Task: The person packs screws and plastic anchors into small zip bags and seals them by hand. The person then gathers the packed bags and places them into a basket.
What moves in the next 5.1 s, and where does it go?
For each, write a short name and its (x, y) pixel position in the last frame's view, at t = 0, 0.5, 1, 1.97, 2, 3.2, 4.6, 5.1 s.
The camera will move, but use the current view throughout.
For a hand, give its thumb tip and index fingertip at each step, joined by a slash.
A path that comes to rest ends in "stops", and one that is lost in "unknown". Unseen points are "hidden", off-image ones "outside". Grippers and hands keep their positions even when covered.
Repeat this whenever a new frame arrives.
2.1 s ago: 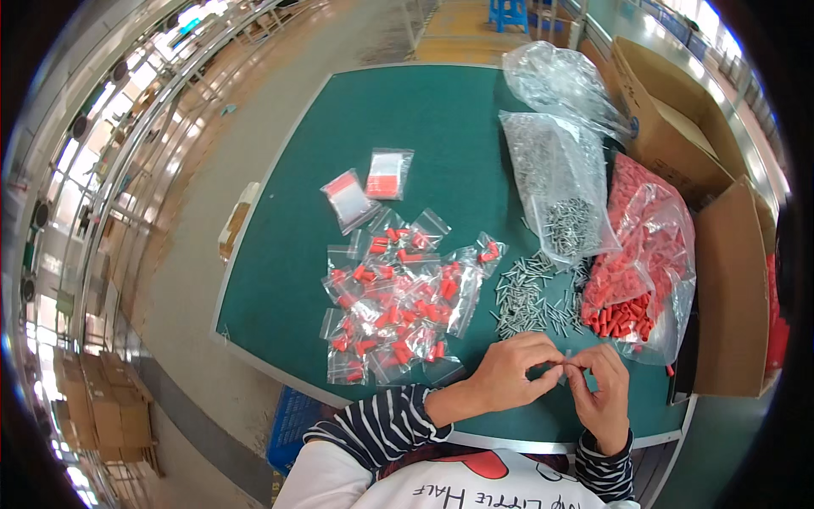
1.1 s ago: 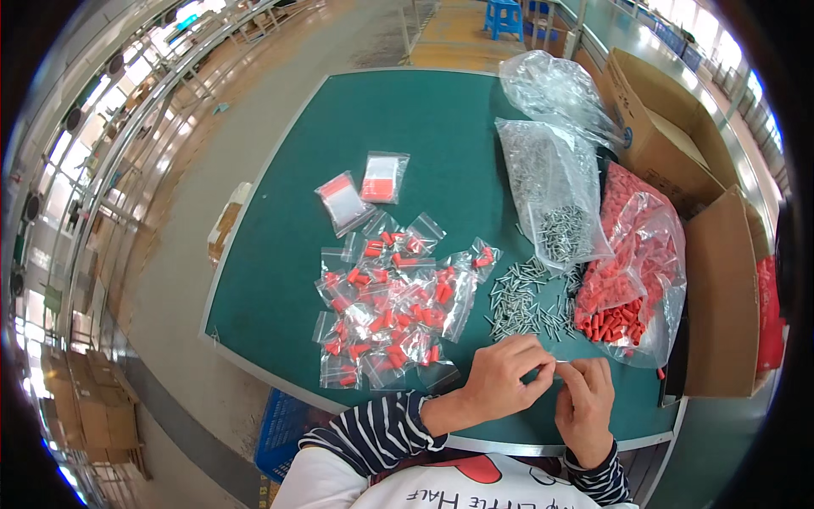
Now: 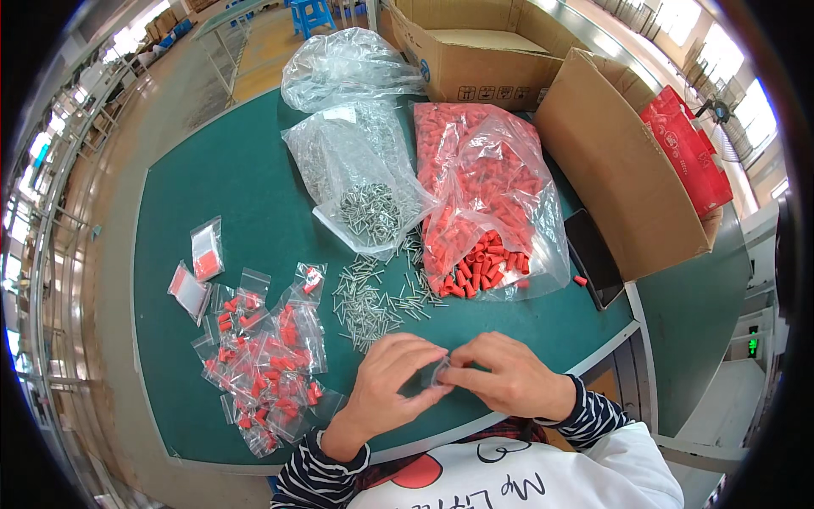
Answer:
small clear zip bag: (436, 372) (397, 361) (391, 366) (408, 352) (408, 352) (427, 366) (425, 354) (424, 352)
pinch of silver screws: hidden hidden hidden hidden hidden hidden (434, 317) (431, 347)
left hand: (445, 389)/(440, 351) (427, 365)/(403, 342) (369, 328)/(359, 320) (423, 378)/(406, 328) (422, 376)/(404, 327) (430, 377)/(424, 347) (429, 365)/(420, 334) (431, 365)/(418, 334)
right hand: (464, 384)/(451, 374) (441, 318)/(439, 302) (411, 372)/(408, 350) (424, 367)/(416, 351) (427, 364)/(420, 344) (412, 313)/(417, 305) (435, 315)/(431, 317) (446, 347)/(437, 339)

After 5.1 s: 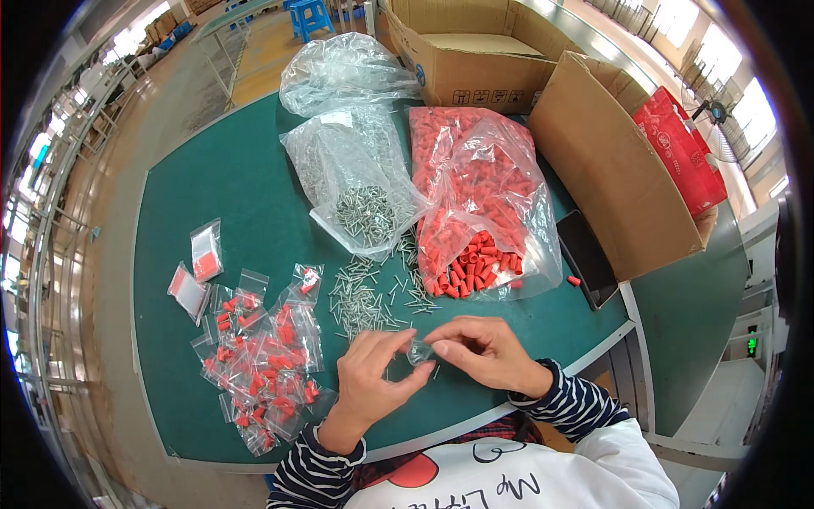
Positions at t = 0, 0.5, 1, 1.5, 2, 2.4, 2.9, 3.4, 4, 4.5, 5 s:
small clear zip bag: (418, 351) (422, 354) (421, 354) (421, 359) (421, 352) (426, 351) (428, 352) (424, 369) hidden hidden hidden
pinch of red plastic anchors: hidden (459, 281) (438, 342) (421, 362) hidden hidden hidden hidden hidden hidden hidden
large bunch of packed zip bags: (259, 365) (259, 365) (259, 365) (259, 365) (259, 365) (259, 365) (259, 365) (259, 365) (258, 377) (212, 339) outside
left hand: (425, 364)/(412, 333) (428, 364)/(418, 334) (428, 366)/(418, 334) (428, 368)/(417, 334) (421, 359)/(406, 352) (417, 359)/(410, 352) (417, 359)/(409, 351) (415, 370)/(406, 366) (247, 366)/(230, 342) (197, 330)/(210, 317) outside/(237, 505)
right hand: (440, 346)/(431, 338) (456, 307)/(451, 293) (460, 350)/(444, 335) (455, 373)/(425, 352) (433, 365)/(430, 351) (440, 353)/(438, 344) (441, 348)/(440, 345) (424, 365)/(425, 359) (318, 412)/(264, 352) (245, 338)/(186, 319) (262, 501)/(217, 496)

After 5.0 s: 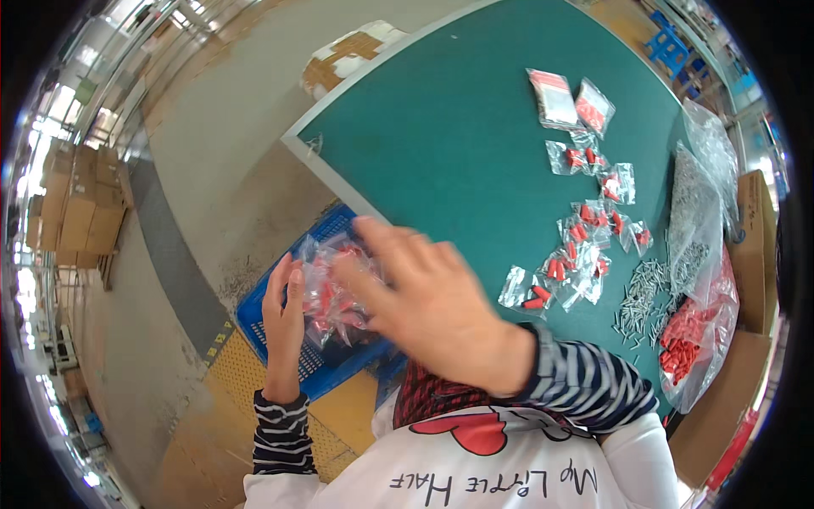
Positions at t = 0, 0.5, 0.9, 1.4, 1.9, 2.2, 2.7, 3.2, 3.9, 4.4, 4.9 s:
handful of packed zip bags: (568, 257) (568, 257) (613, 221) (573, 230) (373, 222) (330, 316) hidden hidden hidden hidden hidden
small bunch of packed zip bags: (590, 165) (590, 165) (590, 165) (590, 165) (590, 165) (590, 165) (590, 165) (589, 175) (578, 189) (534, 217) (432, 222)
left hand: (291, 274)/(289, 257) (527, 340)/(536, 241) (594, 295)/(642, 218) (587, 233)/(589, 228) (369, 169)/(372, 209) (312, 271)/(305, 263) (577, 277)/(593, 243) (584, 219)/(603, 159) (596, 213)/(601, 172) (548, 259)/(549, 208) (447, 217)/(435, 222)
right hand: (391, 310)/(361, 252) (569, 335)/(585, 304) (567, 351)/(581, 329) (565, 353)/(576, 335) (565, 356)/(574, 339) (566, 358)/(575, 341) (573, 373)/(575, 354) (573, 376)/(575, 358) (571, 369)/(576, 354) stops

